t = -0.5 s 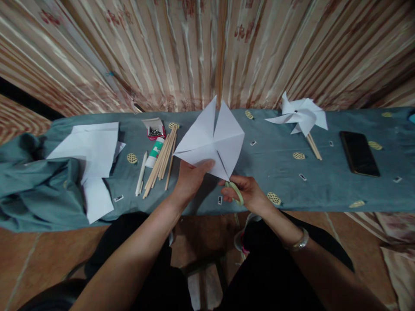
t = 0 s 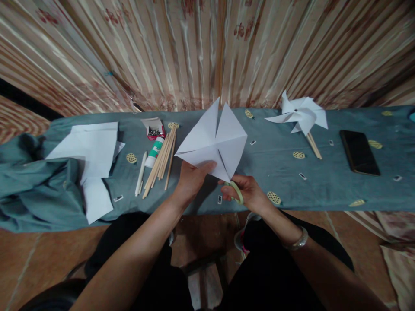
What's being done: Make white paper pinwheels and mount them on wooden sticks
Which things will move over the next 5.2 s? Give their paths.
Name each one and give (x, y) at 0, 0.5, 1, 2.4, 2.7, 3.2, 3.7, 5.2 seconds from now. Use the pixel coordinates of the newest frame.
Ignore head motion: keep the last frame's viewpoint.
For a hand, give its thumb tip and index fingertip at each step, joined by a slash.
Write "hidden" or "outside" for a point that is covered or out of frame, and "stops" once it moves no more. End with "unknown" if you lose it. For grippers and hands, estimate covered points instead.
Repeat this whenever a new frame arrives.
white paper square with diagonal slits: (215, 142) (215, 142) (215, 143) (211, 147) (225, 160) (235, 153) (217, 153) (206, 138)
scissors with light green handles: (230, 180) (230, 179) (230, 180) (277, 152) (261, 155) (260, 155) (249, 159) (233, 184)
left hand: (218, 162)/(213, 159) (217, 162)/(213, 157) (218, 164)/(213, 159) (212, 164)/(206, 145) (219, 177)/(221, 157) (216, 156)/(223, 146) (220, 166)/(210, 149) (211, 151)/(199, 133)
right hand: (218, 192)/(220, 188) (218, 192)/(220, 187) (218, 192)/(222, 189) (259, 160)/(261, 153) (245, 167)/(248, 155) (241, 162)/(247, 158) (231, 168)/(239, 164) (227, 197)/(226, 195)

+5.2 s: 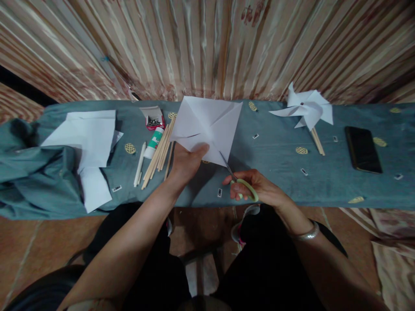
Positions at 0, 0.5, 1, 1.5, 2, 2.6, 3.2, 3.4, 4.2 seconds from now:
white paper square with diagonal slits: (207, 129) (206, 128) (205, 128) (208, 131) (211, 134) (210, 133) (213, 137) stops
left hand: (212, 142)/(200, 123) (209, 143)/(199, 126) (208, 143)/(202, 130) (209, 147)/(204, 137) (211, 149)/(208, 142) (212, 150)/(207, 140) (214, 152)/(209, 139) (214, 154)/(211, 145) (215, 155)/(212, 147)

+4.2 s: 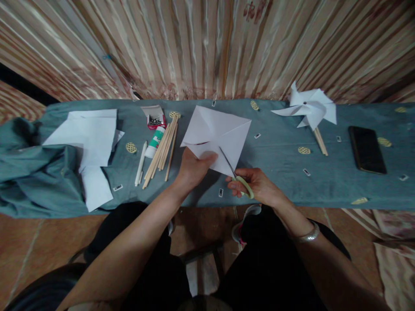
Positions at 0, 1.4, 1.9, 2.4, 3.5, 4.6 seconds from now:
white paper square with diagonal slits: (216, 138) (218, 141) (218, 141) (218, 140) (220, 149) (219, 157)
scissors with light green handles: (235, 176) (235, 175) (235, 175) (234, 175) (279, 155) (273, 155)
left hand: (216, 155)/(213, 147) (217, 157)/(215, 148) (217, 157)/(214, 147) (217, 157)/(214, 147) (224, 162)/(217, 149) (181, 153)/(178, 133)
right hand: (225, 189)/(230, 186) (222, 187)/(222, 176) (221, 186)/(223, 176) (220, 186)/(231, 185) (276, 165)/(286, 155) (274, 163)/(279, 162)

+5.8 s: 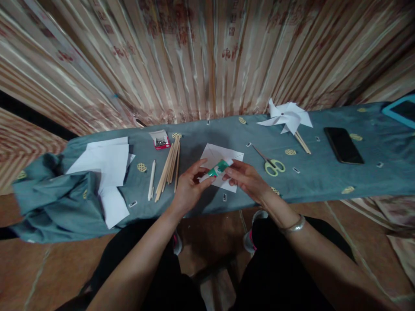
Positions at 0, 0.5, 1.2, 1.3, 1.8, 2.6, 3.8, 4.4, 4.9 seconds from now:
green and white glue stick: (219, 168) (229, 152) (233, 149) (234, 150) (235, 152) (226, 151) (222, 153) stops
white glue stick cap: (205, 178) (209, 162) (193, 156) (193, 156) stops
left hand: (216, 178)/(209, 161) (211, 166)/(207, 160) (192, 158)/(192, 152) (192, 158)/(192, 152) (212, 170)/(216, 163) (228, 191)/(225, 173) (228, 193)/(226, 173) (225, 188)/(222, 173) (221, 183)/(217, 173)
right hand: (223, 171)/(220, 166) (234, 145)/(231, 151) (235, 147)/(233, 150) (235, 150)/(234, 150) (237, 147)/(234, 150) (225, 149)/(228, 152) (219, 154)/(224, 152) (217, 157)/(221, 153) (215, 157)/(219, 155)

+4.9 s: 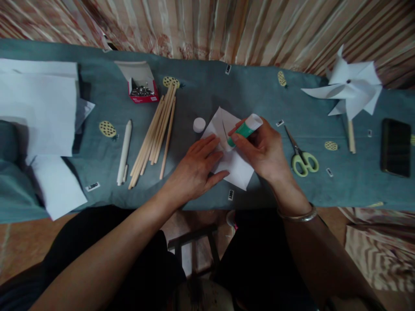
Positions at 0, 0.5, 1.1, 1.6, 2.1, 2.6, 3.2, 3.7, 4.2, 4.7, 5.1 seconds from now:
green and white glue stick: (243, 131) (243, 132) (247, 135) (259, 130) (251, 132) (253, 132) (254, 133) (253, 135) (251, 137) (257, 133) (252, 133)
left hand: (229, 175)/(225, 158) (229, 174)/(224, 158) (230, 175)/(225, 158) (230, 176)/(225, 157) (231, 183)/(236, 160) stops
right hand: (231, 136)/(237, 132) (230, 138)/(234, 134) (233, 140)/(238, 137) (252, 128)/(253, 128) (241, 133)/(245, 128) (240, 135)/(247, 131) (242, 138)/(247, 131) (241, 140)/(245, 137) (239, 142)/(242, 139) (250, 131)/(250, 132) (242, 133)/(248, 130)

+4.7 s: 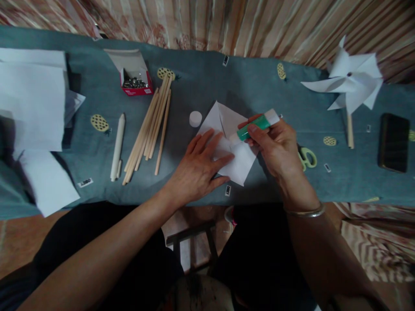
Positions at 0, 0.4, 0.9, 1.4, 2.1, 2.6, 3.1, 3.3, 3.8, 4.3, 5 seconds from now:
green and white glue stick: (255, 127) (249, 127) (245, 126) (255, 128) (245, 130) (270, 118) (269, 117) (264, 119) (253, 125) (242, 123) (242, 127)
white glue stick cap: (195, 118) (195, 118) (195, 118) (195, 118) (195, 118) (195, 118) (195, 118) (194, 119) (201, 116) (205, 117) (212, 122)
left hand: (229, 180)/(232, 158) (228, 180)/(233, 159) (229, 180)/(232, 158) (228, 180)/(232, 158) (229, 180)/(232, 158) (230, 180)/(233, 157) (194, 132)/(196, 98) (192, 131)/(195, 106) (204, 120)/(199, 106) (210, 123)/(205, 109) (215, 129)/(209, 112)
right hand: (247, 125)/(247, 126) (239, 127)/(245, 125) (233, 129)/(238, 125) (248, 127)/(249, 127) (235, 131)/(240, 128) (267, 112)/(266, 116) (276, 106)/(267, 112) (272, 111)/(263, 113) (264, 119)/(254, 120) (252, 125)/(248, 119) (250, 128)/(246, 122)

